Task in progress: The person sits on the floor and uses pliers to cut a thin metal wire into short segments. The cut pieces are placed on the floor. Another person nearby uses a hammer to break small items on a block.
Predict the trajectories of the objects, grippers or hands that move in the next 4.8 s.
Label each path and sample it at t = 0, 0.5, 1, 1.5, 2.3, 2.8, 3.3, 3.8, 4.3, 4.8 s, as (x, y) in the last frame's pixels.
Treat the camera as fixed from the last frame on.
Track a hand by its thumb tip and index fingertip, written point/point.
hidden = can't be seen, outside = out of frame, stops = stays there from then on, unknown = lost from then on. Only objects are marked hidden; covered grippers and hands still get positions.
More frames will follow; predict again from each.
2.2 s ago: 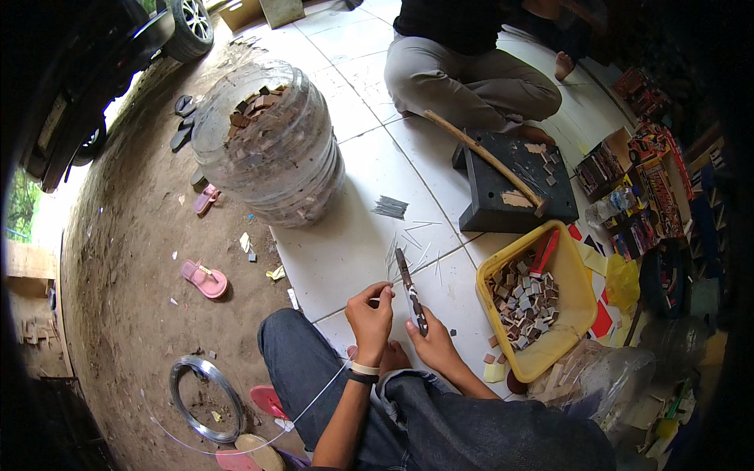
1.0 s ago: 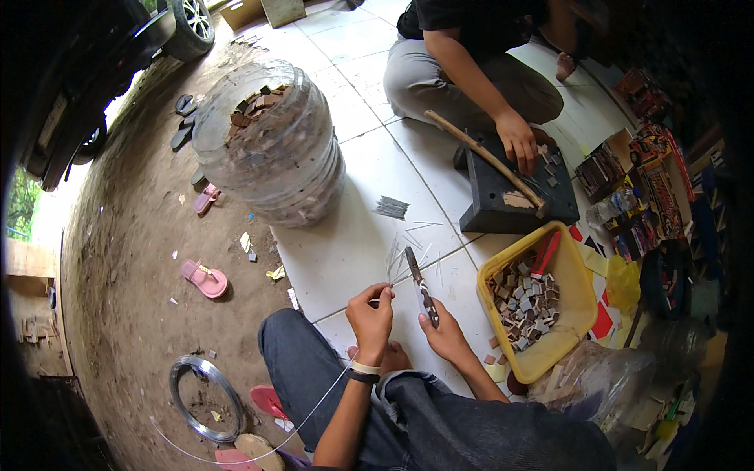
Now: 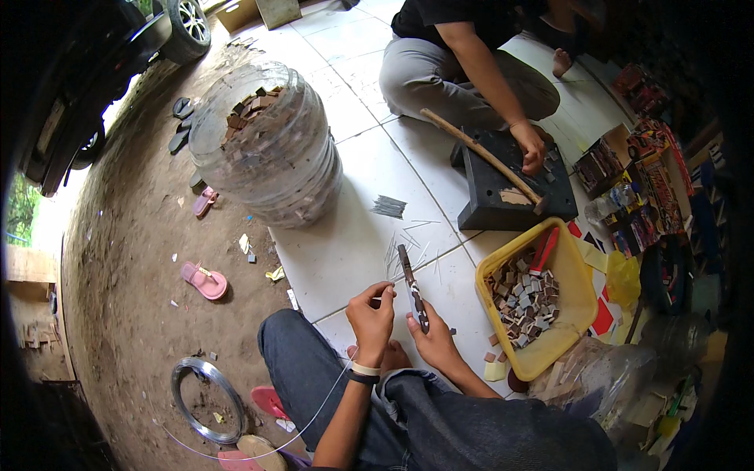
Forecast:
right hand: (409, 319)/(414, 299) (407, 324)/(415, 302) (408, 324)/(413, 305) (406, 325)/(415, 313) (408, 329)/(411, 316) (411, 317)/(418, 298) (406, 325)/(413, 303) (406, 329)/(411, 314) (409, 326)/(417, 313) (411, 323)/(415, 304)

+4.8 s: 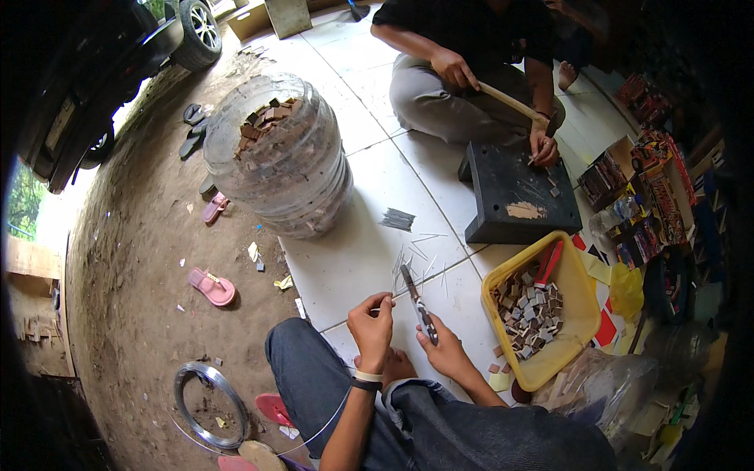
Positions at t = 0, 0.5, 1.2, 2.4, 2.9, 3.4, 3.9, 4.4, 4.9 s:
pliers with dark patterned handles: (418, 304) (425, 294) (414, 304) (428, 260) (444, 277) (428, 294) (422, 298) stops
long thin metal wire strand: (325, 426) (324, 409) (330, 417) (364, 382) (363, 401) (331, 410) stops
left hand: (387, 297)/(387, 293) (398, 299)/(398, 295) (392, 298)/(392, 294) (411, 278)/(410, 275) (398, 281)/(399, 277) (396, 294)/(397, 290) stops
right hand: (418, 334)/(423, 315) (418, 325)/(425, 306) (411, 338)/(418, 316) (425, 309)/(434, 288) (438, 306)/(440, 290) (424, 329)/(428, 311) (419, 331)/(425, 303) (415, 331)/(420, 308) (411, 340)/(417, 327)

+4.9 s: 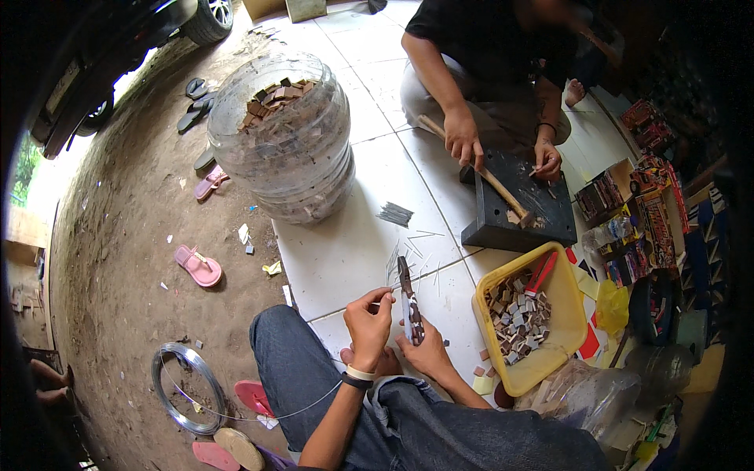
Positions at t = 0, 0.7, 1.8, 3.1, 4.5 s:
long thin metal wire strand: (313, 404) (309, 406) (308, 388) (305, 393) (307, 377)
right hand: (399, 337)/(405, 324) (404, 331)/(410, 314) (400, 333)/(409, 309) (400, 339)/(407, 313) (405, 329)/(414, 302)

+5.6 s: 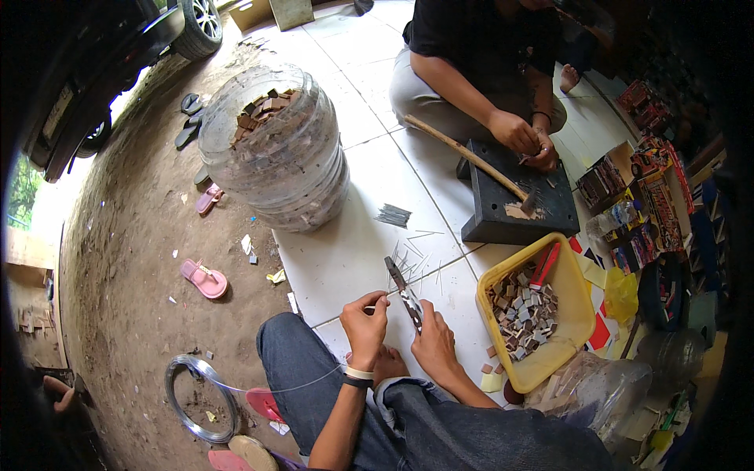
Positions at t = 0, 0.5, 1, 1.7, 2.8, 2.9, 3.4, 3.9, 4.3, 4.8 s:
pliers with dark patterned handles: (406, 296) (411, 296) (423, 288) (413, 297) (411, 299) (410, 299) (408, 301) (417, 297) (400, 306) (412, 299)
long thin metal wire strand: (313, 382) (312, 383) (316, 376) (313, 371) (311, 366) (310, 365) (308, 366) (310, 370) (309, 372) (314, 365)
right hand: (417, 328)/(426, 305) (411, 329)/(416, 308) (417, 319)/(422, 301) (412, 331)/(420, 300) (409, 335)/(414, 314) (407, 338)/(412, 319) (404, 337)/(413, 332) (410, 327)/(414, 320) (404, 337)/(408, 322) (409, 331)/(416, 307)

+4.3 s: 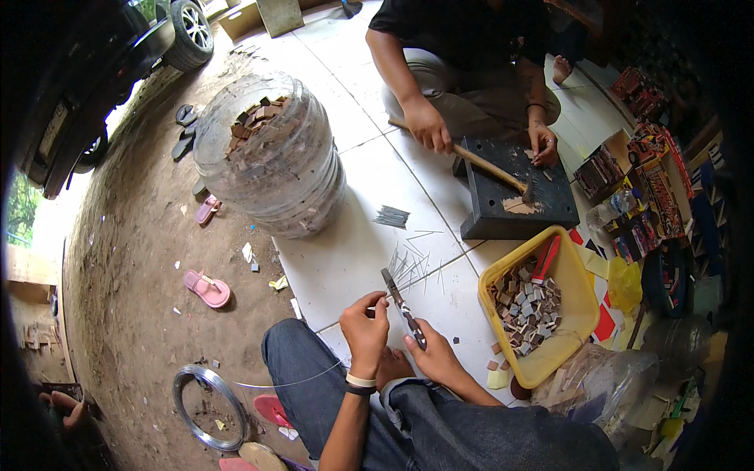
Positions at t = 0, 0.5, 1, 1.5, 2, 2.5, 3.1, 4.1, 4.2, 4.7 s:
pliers with dark patterned handles: (403, 307) (414, 299) (413, 301) (410, 303) (416, 303) (405, 310) (428, 294) (419, 306) (418, 306) (422, 300)
long thin metal wire strand: (315, 377) (320, 370) (320, 366) (318, 366) (321, 369) (321, 372) (323, 361) (322, 364) (322, 364) (318, 357)
right hand: (408, 338)/(411, 323) (413, 332)/(419, 307) (410, 339)/(414, 321) (409, 337)/(419, 322) (413, 335)/(418, 313) (407, 343)/(411, 319) (422, 327)/(427, 304) (408, 343)/(415, 328) (407, 345)/(414, 330) (420, 330)/(428, 317)

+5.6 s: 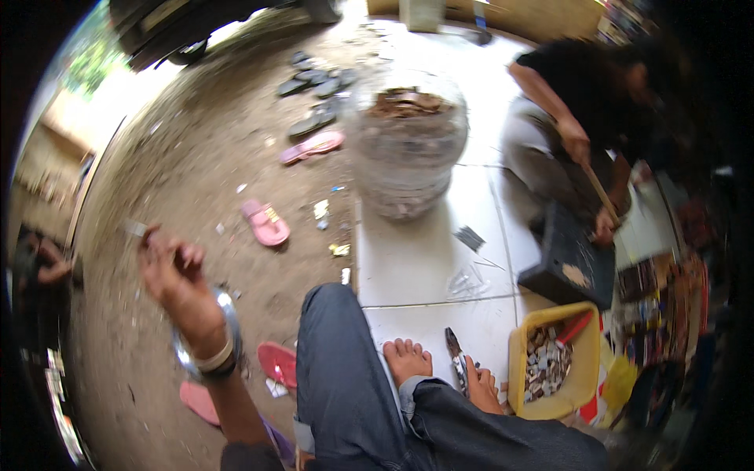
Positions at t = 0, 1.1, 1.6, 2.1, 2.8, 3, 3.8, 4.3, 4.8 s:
long thin metal wire strand: (137, 228) (290, 363) (278, 388) (317, 290) (450, 251) (395, 207) hidden hidden hidden
left hand: (158, 238)/(156, 227) (273, 397)/(279, 390) (276, 403)/(282, 402) (224, 437)/(232, 448) (408, 334)/(414, 329) (383, 331)/(393, 322) (367, 333)/(377, 324) (184, 396)/(198, 402) (239, 390)/(258, 394)
right hand: (395, 353)/(393, 349) (320, 334)/(310, 319) (282, 376)/(283, 366) (353, 244)/(373, 236) (493, 266)/(503, 263) (537, 245)/(523, 197) (598, 362)/(603, 347) (596, 354)/(599, 348) (563, 280)/(558, 264)

